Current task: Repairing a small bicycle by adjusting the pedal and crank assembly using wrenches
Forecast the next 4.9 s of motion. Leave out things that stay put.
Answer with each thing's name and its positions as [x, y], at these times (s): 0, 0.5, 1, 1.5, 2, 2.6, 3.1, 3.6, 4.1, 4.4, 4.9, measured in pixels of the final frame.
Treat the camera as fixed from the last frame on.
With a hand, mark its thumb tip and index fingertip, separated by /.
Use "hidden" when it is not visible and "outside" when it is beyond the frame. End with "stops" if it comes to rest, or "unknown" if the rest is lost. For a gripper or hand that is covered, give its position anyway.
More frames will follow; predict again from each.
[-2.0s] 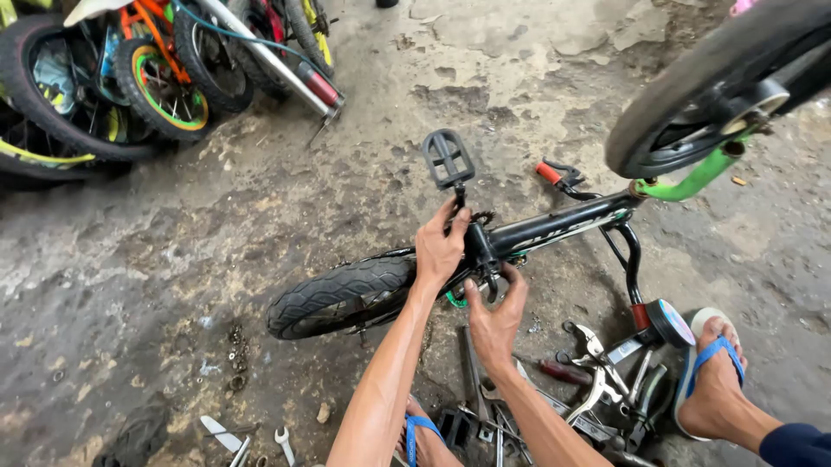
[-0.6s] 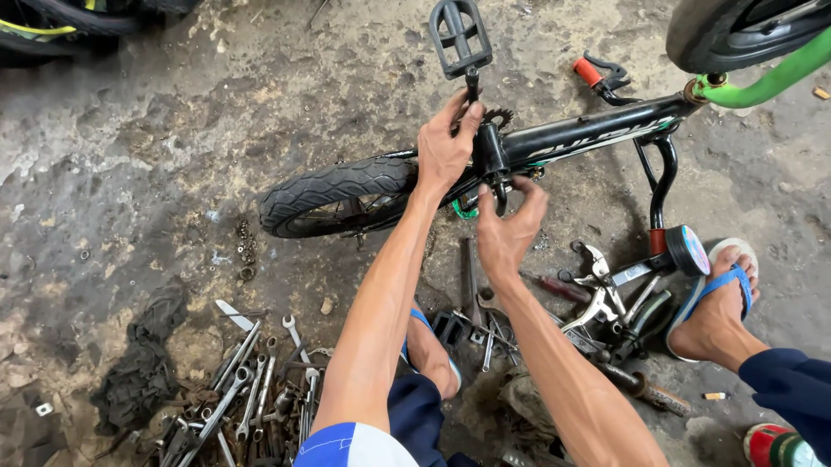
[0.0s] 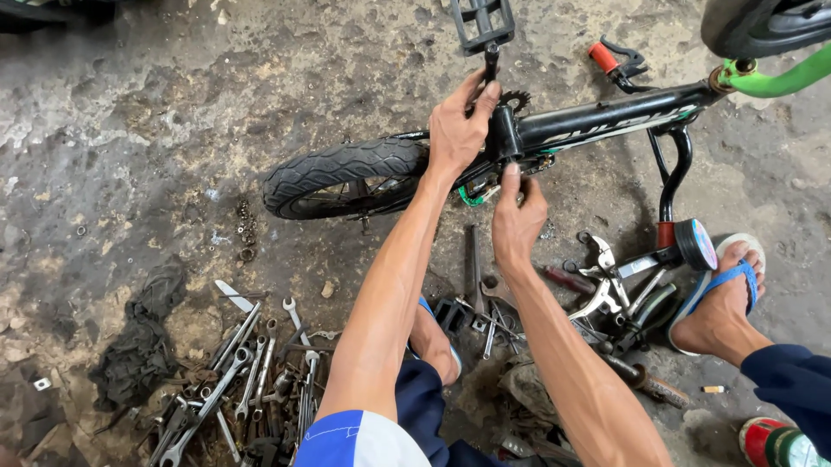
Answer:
right hand: [512, 171]/[502, 187] [491, 179]/[533, 162] [517, 169]/[498, 192] [490, 178]/[530, 161] [513, 170]/[505, 186] [485, 173]/[535, 161] [511, 171]/[497, 186] [502, 174]/[519, 173] [495, 181]/[525, 168] [496, 174]/[518, 172] [480, 177]/[530, 166]

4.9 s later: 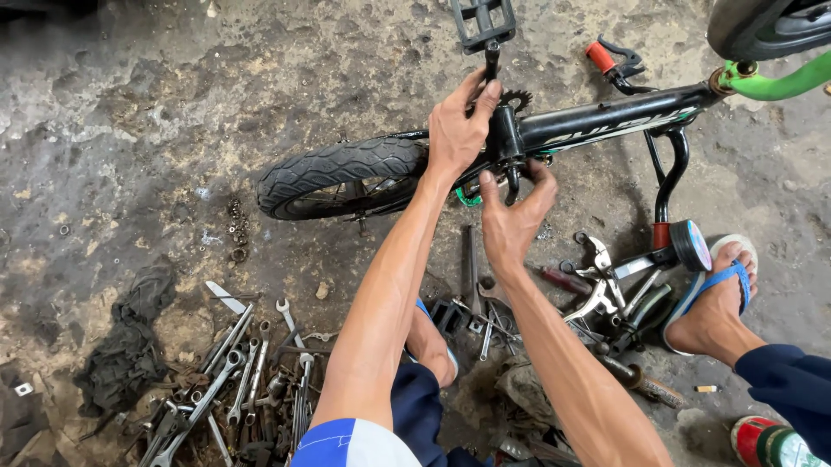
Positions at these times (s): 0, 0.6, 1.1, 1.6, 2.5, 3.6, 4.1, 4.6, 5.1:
right hand: [482, 173]/[532, 162] [501, 172]/[516, 171] [484, 181]/[536, 161] [499, 172]/[518, 171] [512, 167]/[500, 182] [500, 173]/[508, 178] [513, 168]/[500, 183] [510, 169]/[500, 183] [497, 181]/[525, 167]

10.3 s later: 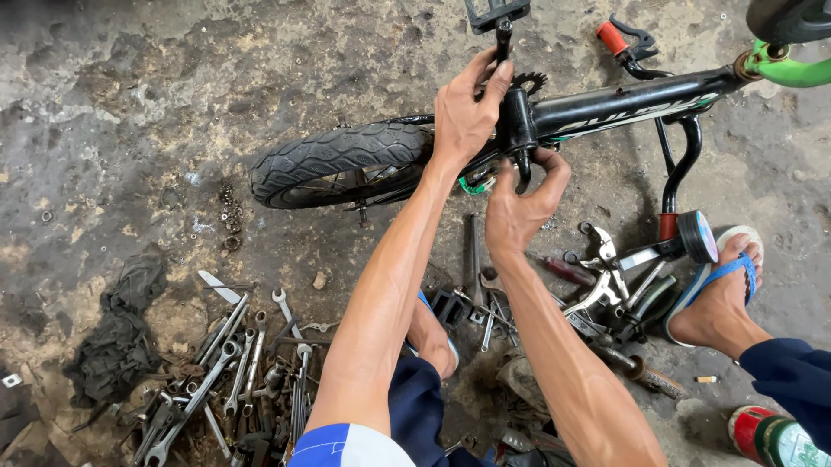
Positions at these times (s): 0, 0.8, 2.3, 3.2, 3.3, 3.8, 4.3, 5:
black crank arm with pedal: [504, 40] [502, 39] [493, 76] [493, 66] [494, 64] [505, 54] stops
screwdriver with dark red handle: [564, 269] [564, 269] [564, 269] [564, 269] [564, 269] [563, 262] [572, 258] [554, 240]
dirty olive-brown rag: [523, 380] [523, 380] [542, 396] [516, 363] [524, 361] [532, 343] stops
left hand: [510, 72]/[503, 48] [508, 69]/[502, 46] [516, 77]/[514, 66] [507, 75]/[504, 52] stops
right hand: [506, 162]/[536, 152] [518, 158]/[526, 157] [554, 382]/[543, 372] [546, 343]/[528, 328] [533, 323]/[523, 310] [558, 262]/[564, 252] [564, 224]/[560, 194] [551, 204]/[543, 179]

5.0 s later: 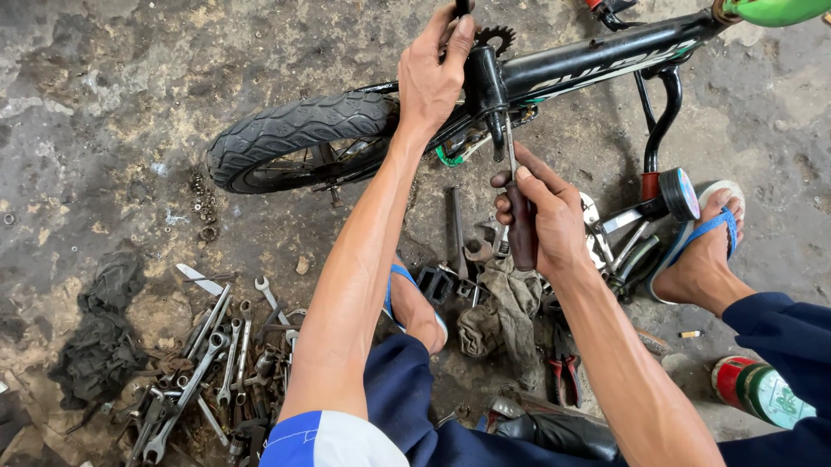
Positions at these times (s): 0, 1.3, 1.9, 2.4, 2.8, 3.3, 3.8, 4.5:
black crank arm with pedal: [462, 8] [461, 13] [463, 13] [466, 12] [469, 15] [472, 16] [460, 22] [456, 27]
screwdriver with dark red handle: [519, 210] [509, 212] [509, 210] [504, 213] [512, 217] [457, 259] [486, 232] [478, 222]
left hand: [471, 28]/[469, 3] [474, 32]/[467, 5] [474, 29]/outside [481, 33]/[469, 8] [485, 33]/[471, 1] [489, 39]/[476, 10] [473, 31]/[467, 4] [472, 35]/[464, 10]
right hand: [522, 172]/[515, 145] [512, 177]/[507, 138] [514, 173]/[513, 138] [507, 179]/[509, 140] [508, 186]/[512, 142] [451, 259]/[424, 226] [482, 182]/[466, 179] [478, 176]/[462, 173]

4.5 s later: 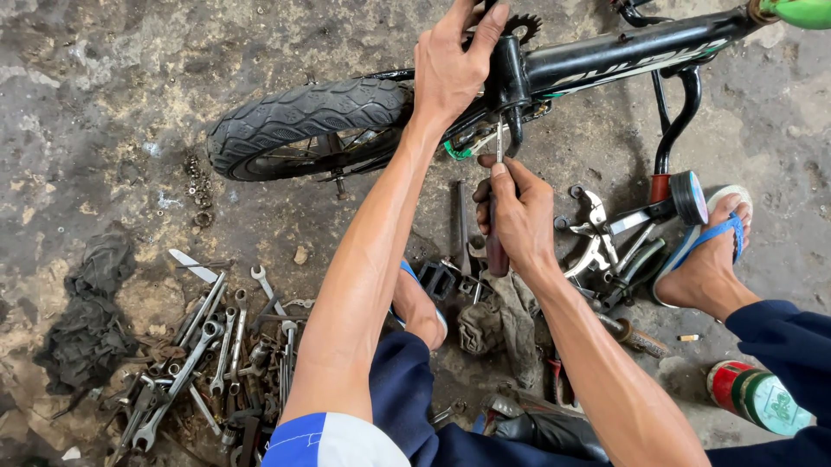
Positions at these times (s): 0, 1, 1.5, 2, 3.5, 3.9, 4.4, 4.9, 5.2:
black crank arm with pedal: [486, 6] outside outside outside outside outside outside stops
screwdriver with dark red handle: [497, 218] [466, 250] [540, 258] hidden [566, 236] [566, 236] [566, 236] [561, 233] [573, 236]
right hand: [497, 169]/[479, 164] [476, 197]/[464, 201] [548, 255]/[542, 234] [537, 127]/[525, 128] [503, 116]/[506, 123] [495, 117]/[518, 110] [513, 306]/[502, 294] [542, 237]/[529, 207] [544, 218]/[535, 198]

